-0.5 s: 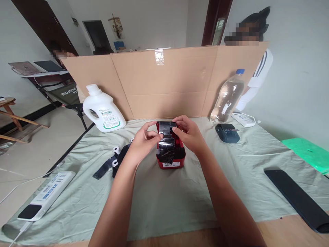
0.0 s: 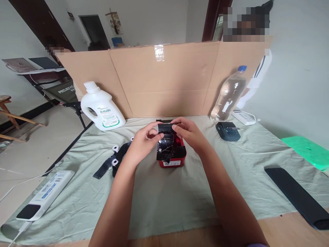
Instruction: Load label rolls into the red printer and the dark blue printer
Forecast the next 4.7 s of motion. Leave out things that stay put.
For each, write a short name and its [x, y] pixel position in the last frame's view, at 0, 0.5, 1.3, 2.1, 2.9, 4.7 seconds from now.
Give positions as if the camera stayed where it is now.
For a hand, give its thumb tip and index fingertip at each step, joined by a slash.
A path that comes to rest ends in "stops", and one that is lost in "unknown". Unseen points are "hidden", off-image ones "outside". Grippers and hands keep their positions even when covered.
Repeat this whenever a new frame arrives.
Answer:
red printer with black lid: [172, 151] [172, 151] [172, 151] hidden [170, 148] [111, 131]
black label roll: [166, 130] [167, 138] [169, 144] hidden hidden hidden
left hand: [164, 134]/[163, 124] [165, 149]/[160, 128] [166, 158]/[170, 148] [162, 153]/[164, 155] [162, 144]/[159, 149] [97, 128]/[100, 126]
right hand: [172, 126]/[171, 126] [170, 134]/[167, 132] [171, 141]/[168, 138] unknown

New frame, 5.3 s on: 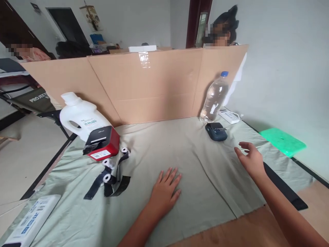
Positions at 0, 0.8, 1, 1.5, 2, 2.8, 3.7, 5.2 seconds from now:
dark blue printer: [216, 131] [180, 145] [169, 154] [168, 159] stops
black label roll: [107, 180] [107, 180] [107, 180] [107, 180] [107, 180] [107, 180] [107, 180] [115, 168]
left hand: [181, 191]/[184, 175] [176, 187]/[177, 176] [161, 179]/[161, 166] [163, 179]/[160, 165] [160, 155]/[161, 155] [162, 155]/[159, 159] [158, 156]/[162, 150] [126, 166]/[124, 161]
right hand: [235, 147]/[239, 142] [177, 153]/[188, 145] [165, 160]/[177, 155] [165, 170]/[177, 152] stops

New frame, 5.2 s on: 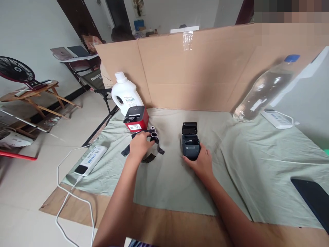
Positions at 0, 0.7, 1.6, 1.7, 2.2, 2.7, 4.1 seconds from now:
black label roll: [144, 141] [137, 148] [174, 152] [178, 151] [190, 141] [190, 141] hidden
left hand: [154, 142]/[152, 138] [140, 148]/[139, 145] [172, 159]/[167, 149] [172, 157]/[165, 147] [188, 167]/[184, 157] [190, 162]/[190, 164] [189, 170]/[190, 176]
right hand: [185, 156]/[198, 143] [185, 156]/[198, 142] [181, 151]/[173, 146] [185, 148]/[175, 144] [195, 135]/[187, 133] [194, 134]/[193, 129] [193, 142]/[191, 135]

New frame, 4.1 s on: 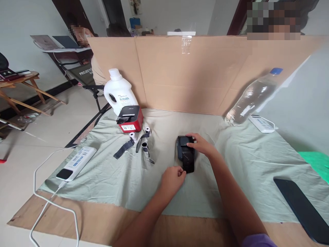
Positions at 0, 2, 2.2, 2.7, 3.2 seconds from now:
dark blue printer: [185, 148] [250, 141] [248, 140] stops
left hand: [184, 172]/[184, 178] [253, 143]/[246, 135] [246, 141]/[237, 132] [114, 120]/[112, 115] [119, 118]/[122, 116]
right hand: [188, 144]/[186, 137] [269, 140]/[258, 140] [266, 139]/[261, 137] [177, 132]/[174, 126] unknown

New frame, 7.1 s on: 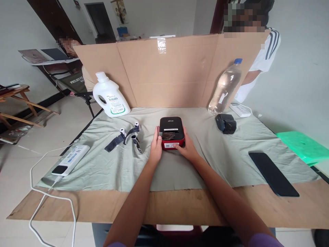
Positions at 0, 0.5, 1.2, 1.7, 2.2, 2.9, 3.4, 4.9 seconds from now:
black label roll: hidden hidden [171, 132] [170, 123] [111, 140] [110, 154] stops
thin black label roll: [134, 139] [134, 139] [134, 139] [134, 139] [134, 139] [135, 138] [154, 122] hidden
left hand: [160, 135]/[159, 127] [160, 135]/[161, 136] [160, 135]/[162, 136] [158, 135]/[162, 135] stops
right hand: [174, 144]/[184, 125] [174, 144]/[181, 126] [175, 126]/[172, 125] [172, 128]/[173, 124] [107, 146]/[109, 141] [131, 139]/[134, 137] [155, 120]/[156, 120] [177, 128]/[178, 115]

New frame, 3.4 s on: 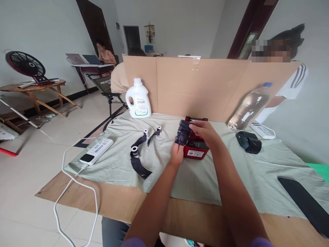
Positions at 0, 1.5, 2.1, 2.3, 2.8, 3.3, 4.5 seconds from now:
right hand: [188, 127]/[187, 127] [202, 138]/[202, 126] [206, 141]/[200, 128] [206, 139]/[201, 129] stops

